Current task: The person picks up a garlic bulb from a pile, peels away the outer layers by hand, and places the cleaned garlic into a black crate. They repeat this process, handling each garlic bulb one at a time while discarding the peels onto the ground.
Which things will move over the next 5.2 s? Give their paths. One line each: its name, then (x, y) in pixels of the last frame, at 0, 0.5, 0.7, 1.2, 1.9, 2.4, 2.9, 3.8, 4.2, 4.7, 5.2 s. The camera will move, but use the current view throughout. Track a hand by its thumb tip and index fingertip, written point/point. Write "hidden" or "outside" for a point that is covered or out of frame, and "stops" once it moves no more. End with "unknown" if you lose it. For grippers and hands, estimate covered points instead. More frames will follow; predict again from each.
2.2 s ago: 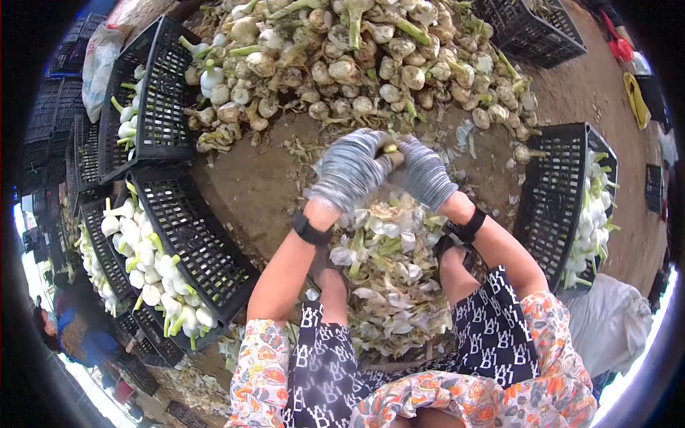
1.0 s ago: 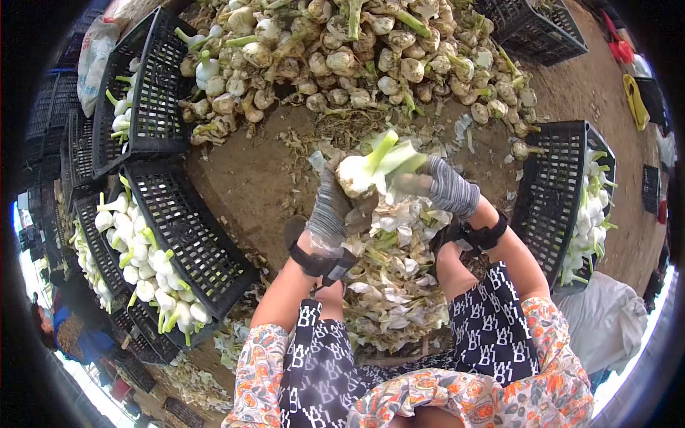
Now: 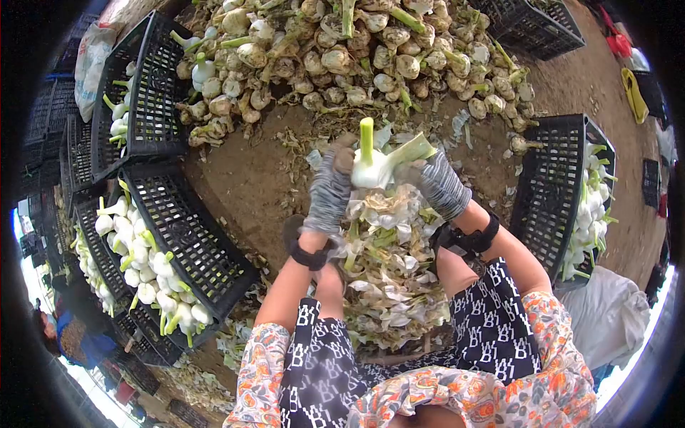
large garlic bulb with green stalk: (369, 168) (368, 190) (357, 179) (353, 164) (367, 171) (367, 172) (378, 167) (365, 165) (368, 168) (361, 169) (371, 175)
left hand: (354, 153)/(359, 148) (361, 181)/(365, 166) (332, 163)/(352, 151) (330, 156)/(346, 145) (348, 157)/(359, 152) (346, 161)/(359, 151) (369, 165)/(366, 142) (383, 192)/(351, 141) (375, 188)/(358, 147) (335, 162)/(360, 152) (366, 169)/(349, 143)
right hand: (399, 171)/(393, 162) (415, 154)/(405, 152) (399, 179)/(394, 181) (399, 170)/(398, 149) (386, 153)/(390, 156) (388, 152)/(388, 161) (370, 178)/(382, 138) (383, 153)/(381, 152) (392, 155)/(387, 151) (388, 173)/(383, 160) (391, 177)/(381, 159)

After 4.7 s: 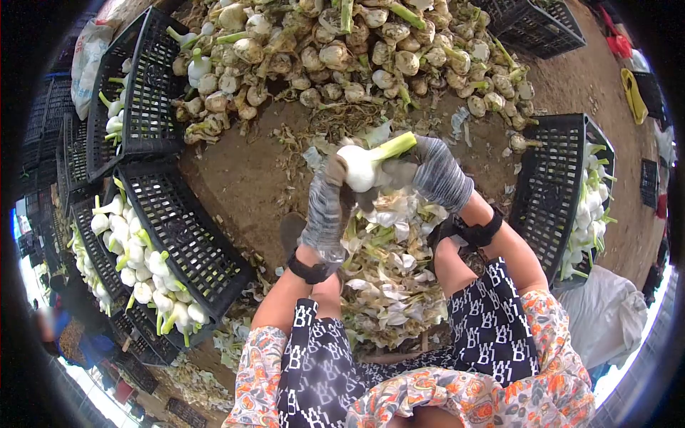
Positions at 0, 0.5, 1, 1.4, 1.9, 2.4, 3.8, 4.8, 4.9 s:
large garlic bulb with green stalk: (360, 167) (370, 173) (360, 161) (347, 177) (344, 152) (67, 123) hidden hidden hidden
small garlic bulb with short stalk: (310, 97) (310, 97) (310, 97) (310, 97) (310, 97) (310, 97) (308, 94) (384, 170) (383, 169)
left hand: (333, 159)/(358, 149) (365, 167)/(347, 140) (363, 164)/(351, 144) (346, 180)/(355, 161) (323, 157)/(340, 144) (87, 195)/(106, 141) (308, 116)/(318, 89) (403, 192)/(381, 143) (404, 193)/(380, 143)
right hand: (387, 171)/(382, 157) (390, 175)/(379, 156) (395, 168)/(389, 152) (421, 139)/(407, 144) (412, 183)/(411, 155) (385, 183)/(383, 184) (421, 142)/(415, 192) (399, 151)/(396, 157) (396, 154)/(392, 157)

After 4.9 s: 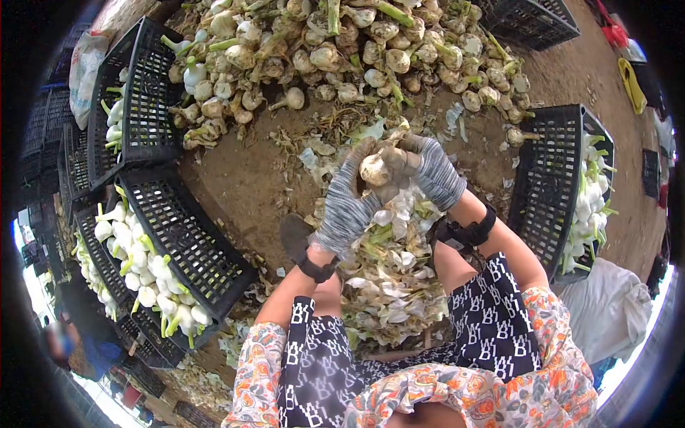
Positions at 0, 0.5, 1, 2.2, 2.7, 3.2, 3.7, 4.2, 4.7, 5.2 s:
small garlic bulb with short stalk: (376, 168) (369, 164) (360, 172) (345, 157) (515, 131) hidden hidden hidden hidden hidden
garlic bulb with long thin stalk: (293, 98) (293, 98) (293, 98) (293, 98) (293, 98) (311, 110) (376, 156) (389, 159) stops
left hand: (395, 191)/(370, 142) (379, 183)/(363, 141) (346, 148)/(361, 171) (324, 156)/(344, 149) (319, 121)/(301, 100) (310, 117)/(304, 108) (388, 180)/(363, 138) (402, 185)/(372, 144) (393, 179)/(383, 148) (375, 159)/(391, 160)
right hand: (386, 153)/(383, 156) (389, 161)/(387, 151) (384, 178)/(377, 169) (444, 185)/(423, 183) (539, 130)/(505, 117) (452, 166)/(424, 169) (443, 130)/(404, 132) (403, 155)/(400, 144) (405, 153)/(402, 148) (410, 164)/(405, 153)

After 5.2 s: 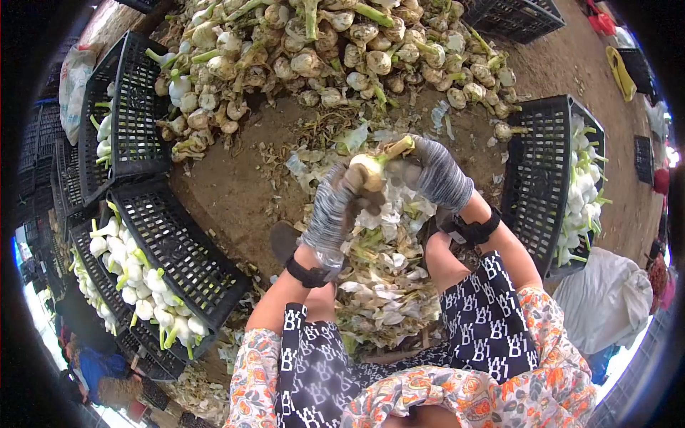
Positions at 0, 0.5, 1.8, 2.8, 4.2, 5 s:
garlic bulb with long thin stalk: (367, 169) (366, 168) (370, 176) (381, 176) (367, 164) (388, 166)
left hand: (354, 164)/(374, 164) (377, 180)/(355, 148) (348, 159)/(370, 162) (377, 172)/(367, 149) (374, 169)/(367, 149) (379, 184)/(380, 145)
right hand: (392, 167)/(387, 156) (391, 163)/(383, 159) (384, 168)/(378, 158) (397, 174)/(394, 152) (380, 154)/(377, 139) (428, 174)/(410, 150)

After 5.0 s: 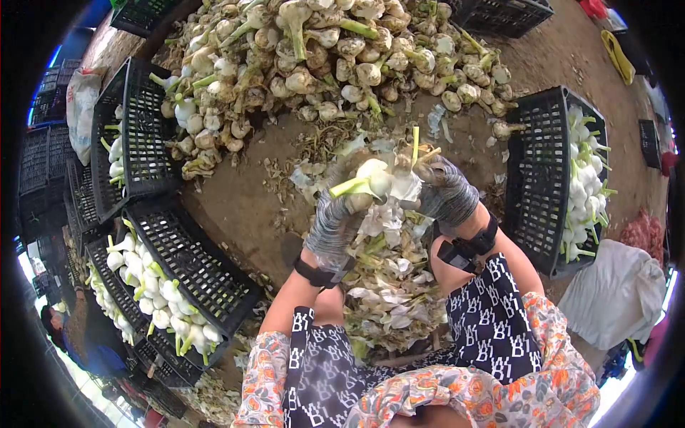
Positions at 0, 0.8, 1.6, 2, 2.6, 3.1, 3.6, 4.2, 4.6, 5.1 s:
left hand: (365, 195)/(368, 157) (354, 185)/(358, 165) (341, 178)/(356, 168) (350, 178)/(356, 167) (349, 181)/(354, 169) (350, 181)/(354, 174) (345, 177)/(354, 173) (349, 176)/(357, 172) stops
right hand: (413, 182)/(397, 160) (411, 163)/(407, 137) (395, 169)/(397, 162) (380, 164)/(382, 166) (389, 175)/(384, 168) (390, 174)/(384, 171) (393, 222)/(388, 213) (382, 166)/(381, 167) stops

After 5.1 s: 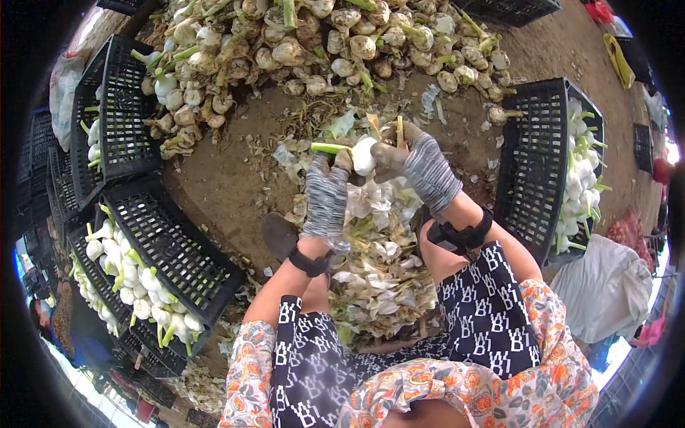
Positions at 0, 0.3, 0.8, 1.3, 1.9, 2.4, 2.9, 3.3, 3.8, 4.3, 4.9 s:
garlic bulb with long thin stalk: (364, 155) (361, 153) (358, 154) (372, 154) (369, 173) (365, 170) (369, 174) (370, 177) (373, 175) (370, 162) (376, 161)
left hand: (344, 151)/(349, 149) (336, 146)/(347, 143) (331, 147)/(348, 145) (348, 142)/(363, 144) (361, 149)/(360, 154) (354, 149)/(352, 152) (360, 163)/(352, 162) (356, 164)/(354, 158) (361, 168)/(355, 160) (373, 178)/(364, 167) (352, 162)/(360, 153)
right hand: (376, 147)/(377, 142) (385, 162)/(387, 147) (390, 203)/(382, 192) (387, 154)/(379, 144) (375, 155)/(374, 146) (396, 153)/(383, 149) (405, 145)/(403, 134) (378, 156)/(379, 146) (398, 164)/(385, 151) (393, 168)/(393, 144) (415, 157)/(413, 132)

